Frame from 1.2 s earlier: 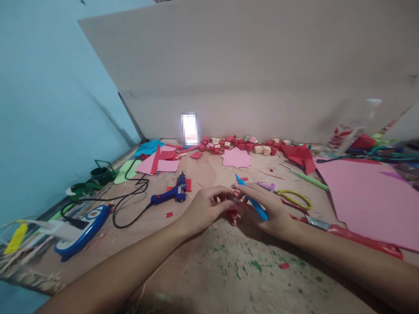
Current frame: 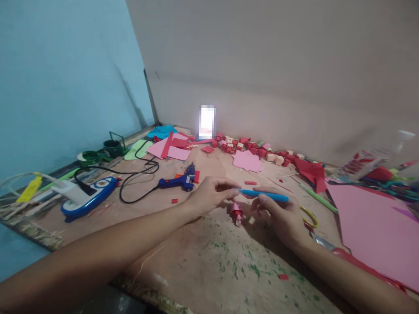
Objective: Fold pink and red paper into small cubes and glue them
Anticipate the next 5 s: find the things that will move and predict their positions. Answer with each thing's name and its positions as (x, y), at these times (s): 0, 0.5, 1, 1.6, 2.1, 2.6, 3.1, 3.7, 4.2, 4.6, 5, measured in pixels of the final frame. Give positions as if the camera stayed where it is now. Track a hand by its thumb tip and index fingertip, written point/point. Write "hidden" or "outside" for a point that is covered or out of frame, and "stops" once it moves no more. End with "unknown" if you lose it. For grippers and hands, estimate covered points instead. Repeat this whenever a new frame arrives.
blue pen: (263, 195) (252, 209) (250, 210) (233, 179) (228, 172) (240, 185) (238, 199) (243, 203) (242, 205) (243, 224) (243, 224)
small pink and red paper cube figure: (237, 213) (237, 213) (237, 213) (235, 212) (267, 154) hidden hidden hidden hidden hidden hidden
pink paper square: (247, 161) (247, 161) (247, 161) (247, 161) (247, 161) (247, 161) (247, 161) (246, 159) (248, 160) (248, 159) (260, 192)
left hand: (240, 193)/(242, 190) (242, 186)/(241, 185) (246, 190)/(247, 187) (227, 170)/(224, 176) (222, 165)/(221, 170) (235, 182)/(230, 188) (236, 191)/(234, 195) (246, 227)/(238, 229) (244, 217)/(237, 219) (235, 188)/(237, 181) (249, 199)/(245, 201)
right hand: (257, 193)/(253, 190) (244, 210)/(238, 202) (244, 213)/(239, 206) (235, 216)/(236, 208) (279, 184)/(256, 186) (249, 191)/(244, 191) (256, 187)/(251, 179) (243, 166)/(243, 159) (251, 169)/(251, 163) (252, 168)/(252, 160) (255, 197)/(246, 194)

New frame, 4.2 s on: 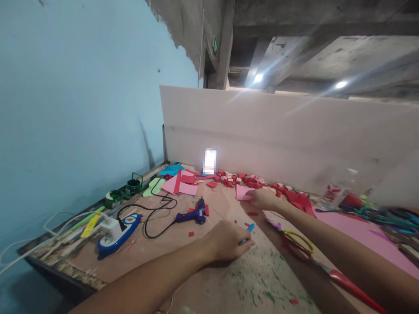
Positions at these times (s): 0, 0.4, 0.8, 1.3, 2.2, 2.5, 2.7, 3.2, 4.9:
blue pen: (248, 232) (251, 250) stops
pink paper square: (245, 193) (246, 192) (260, 221) (256, 215) (260, 230) (261, 231) (260, 231) (262, 231) (255, 238)
left hand: (251, 243)/(245, 247) (241, 218)/(242, 212) (253, 226)/(250, 228) (256, 231)/(255, 233) (258, 231)/(250, 234) (260, 233)/(251, 238) (260, 233)/(252, 240) (262, 231)/(251, 242) (257, 233)/(252, 237)
right hand: (249, 201)/(249, 196) (251, 200)/(249, 193) (257, 224)/(250, 222) unknown

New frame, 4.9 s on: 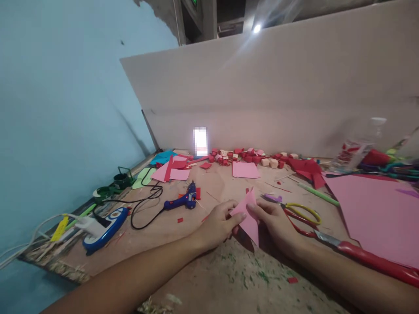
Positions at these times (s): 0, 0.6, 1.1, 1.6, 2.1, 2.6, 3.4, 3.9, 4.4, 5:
pink paper square: (247, 215) (246, 211) (247, 212) (247, 216) (248, 224) (252, 227) (246, 214) (243, 210) (238, 203) (224, 186)
left hand: (249, 209)/(246, 213) (247, 208)/(244, 212) (246, 205)/(242, 215) (246, 207)/(244, 216) (246, 212)/(241, 222) (251, 215)/(246, 228) (242, 206)/(240, 217) (239, 203)/(238, 213) (234, 198)/(230, 207) (218, 181)/(214, 193)
right hand: (247, 201)/(242, 211) (249, 200)/(243, 209) (246, 203)/(247, 213) (249, 201)/(250, 214) (253, 198)/(261, 215) (256, 196)/(250, 208) (245, 204)/(257, 225) (243, 207)/(258, 228) (238, 214)/(251, 232) (238, 218)/(243, 230)

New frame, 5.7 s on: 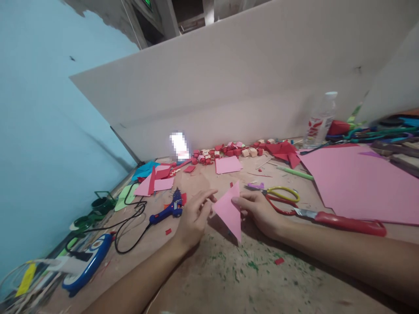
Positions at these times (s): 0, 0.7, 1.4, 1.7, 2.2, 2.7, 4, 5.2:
pink paper square: (228, 210) (230, 225) (226, 214) (226, 218) (217, 220) (184, 195) (223, 203) (225, 207)
left hand: (212, 201)/(220, 195) (231, 212)/(224, 223) (224, 204)/(220, 216) (226, 207)/(220, 216) (215, 196)/(209, 206) (181, 178)/(177, 187) (221, 202)/(216, 207) (217, 199)/(212, 206)
right hand: (230, 200)/(236, 210) (230, 197)/(239, 212) (229, 199)/(235, 212) (225, 211)/(240, 220) (220, 216)/(235, 233) (222, 218)/(224, 233) (228, 200)/(227, 196) (228, 203)/(223, 194)

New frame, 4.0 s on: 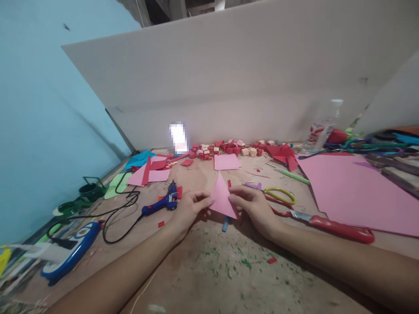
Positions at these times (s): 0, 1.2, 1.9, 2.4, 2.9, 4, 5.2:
pink paper square: (222, 199) (224, 203) (225, 193) (223, 185) (226, 193) (225, 202) (227, 201)
left hand: (221, 198)/(214, 203) (217, 194)/(211, 201) (220, 212)/(229, 200) (221, 198)/(228, 190) (225, 211)/(233, 197) (223, 201)/(220, 202) (220, 197)/(218, 203)
right hand: (228, 196)/(226, 192) (228, 199)/(223, 190) (232, 188)/(226, 186) (227, 200)/(225, 187) (222, 207)/(219, 192) (222, 205)/(217, 202) (224, 203)/(218, 201)

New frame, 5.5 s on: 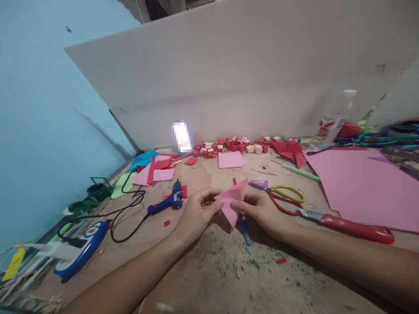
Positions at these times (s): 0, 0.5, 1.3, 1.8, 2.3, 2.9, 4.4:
pink paper square: (231, 201) (232, 210) (232, 210) (233, 214) (226, 199) (226, 197) (217, 191)
left hand: (228, 199)/(227, 198) (229, 201)/(224, 216) (229, 203)/(225, 216) (231, 205)/(227, 218) (222, 195)/(221, 206) (221, 194)/(218, 204) (213, 186)/(210, 198)
right hand: (228, 203)/(225, 204) (228, 207)/(225, 208) (233, 199)/(232, 208) (238, 188)/(238, 197) (240, 183)/(235, 198) (226, 207)/(239, 225) (223, 211)/(224, 226)

